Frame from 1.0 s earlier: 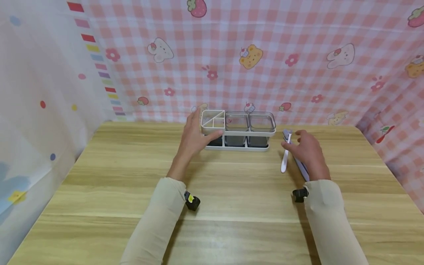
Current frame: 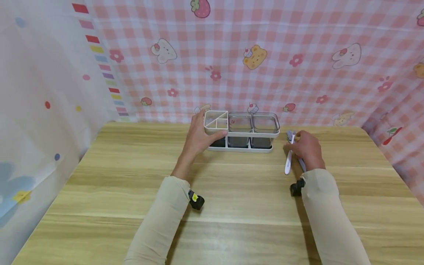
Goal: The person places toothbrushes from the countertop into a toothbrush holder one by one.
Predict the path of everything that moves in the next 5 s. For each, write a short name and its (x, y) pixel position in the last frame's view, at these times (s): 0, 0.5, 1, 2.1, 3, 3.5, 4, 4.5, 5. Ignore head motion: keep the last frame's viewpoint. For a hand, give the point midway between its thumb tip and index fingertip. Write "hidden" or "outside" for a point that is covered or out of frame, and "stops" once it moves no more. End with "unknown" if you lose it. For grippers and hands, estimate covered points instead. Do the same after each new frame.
white toothbrush: (290, 155) (294, 154) (295, 151) (295, 131) (283, 118) (279, 108) (272, 102) (263, 98) (259, 93)
right hand: (287, 141) (289, 142) (291, 138) (294, 117) (285, 104) (281, 96) (275, 89) (267, 85) (262, 84)

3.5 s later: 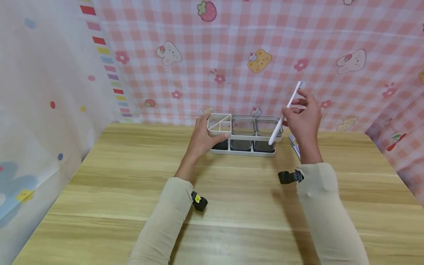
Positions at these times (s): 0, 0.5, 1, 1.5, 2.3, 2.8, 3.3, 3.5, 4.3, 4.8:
white toothbrush: (286, 113) (278, 106) (269, 102) (264, 98) (250, 96) (244, 97) (236, 101) (234, 102) (232, 107) (232, 112)
right hand: (285, 99) (280, 93) (271, 89) (266, 87) (252, 86) (247, 88) (238, 93) (236, 94) (233, 99) (233, 103)

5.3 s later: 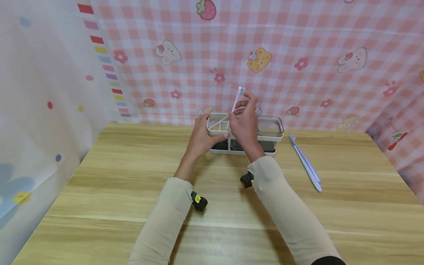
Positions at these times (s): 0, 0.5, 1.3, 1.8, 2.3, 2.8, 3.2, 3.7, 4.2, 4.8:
right hand: (234, 103) (234, 107) (231, 110) (230, 110) (231, 111) (235, 114) (247, 116) (265, 116) (279, 116) (289, 121)

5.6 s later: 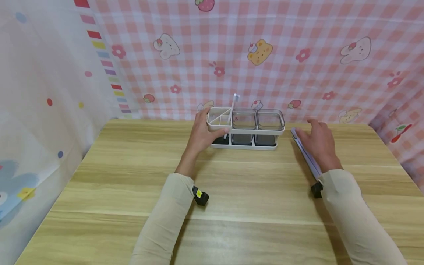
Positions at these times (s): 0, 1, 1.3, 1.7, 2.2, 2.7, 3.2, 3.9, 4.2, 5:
purple toothbrush: (307, 152) (308, 153) (308, 154) (308, 153) (309, 150) (307, 148) (306, 143) (298, 134) (297, 129) (293, 121)
right hand: (297, 124) (298, 139) (296, 142) (296, 141) (298, 137) (298, 135) (297, 131) (291, 123) (292, 118) (287, 110)

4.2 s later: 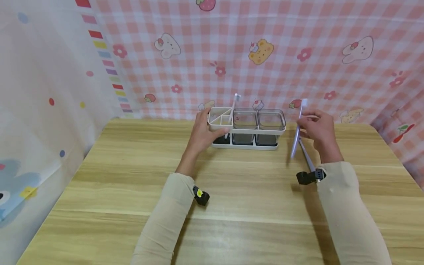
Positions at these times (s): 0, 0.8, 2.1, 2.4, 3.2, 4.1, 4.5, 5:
purple toothbrush: (298, 129) (293, 121) (292, 95) (291, 91) (280, 89) (267, 90) (264, 89) (257, 91)
right hand: (293, 118) (288, 110) (292, 88) (291, 84) (281, 84) (270, 85) (265, 85) (259, 86)

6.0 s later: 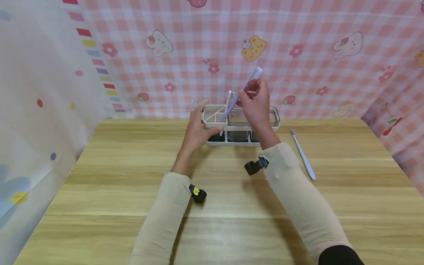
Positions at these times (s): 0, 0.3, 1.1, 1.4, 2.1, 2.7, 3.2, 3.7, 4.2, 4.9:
purple toothbrush: (241, 93) (239, 97) (232, 102) (231, 104) (228, 109) (227, 111) stops
right hand: (241, 90) (240, 91) (232, 97) (230, 100) (227, 105) (227, 107) (226, 111) (226, 110) (233, 108) (244, 109)

